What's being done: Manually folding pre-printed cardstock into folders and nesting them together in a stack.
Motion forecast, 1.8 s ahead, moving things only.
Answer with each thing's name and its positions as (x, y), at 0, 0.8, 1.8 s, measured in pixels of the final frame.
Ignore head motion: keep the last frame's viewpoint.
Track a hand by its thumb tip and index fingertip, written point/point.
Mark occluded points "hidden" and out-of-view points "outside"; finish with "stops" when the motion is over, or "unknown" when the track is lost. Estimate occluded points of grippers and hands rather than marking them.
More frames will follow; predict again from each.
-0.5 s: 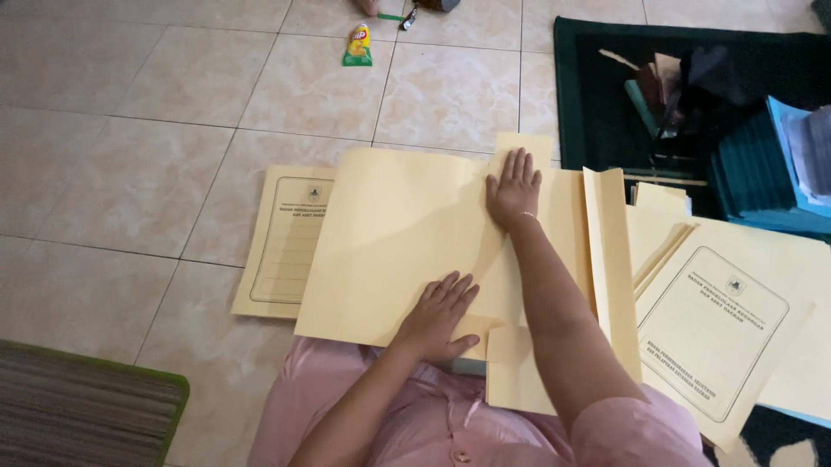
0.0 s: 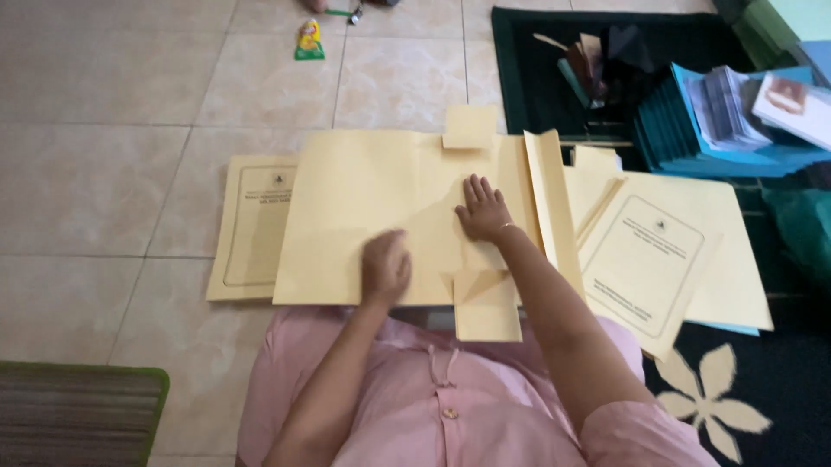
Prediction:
yellow cardstock folder with flaps: (422, 218) (426, 217) (456, 214)
left hand: (406, 258)/(401, 234) (368, 258)/(306, 241) (436, 232)/(402, 205)
right hand: (457, 209)/(467, 183) (486, 267)/(523, 223) (486, 264)/(523, 222)

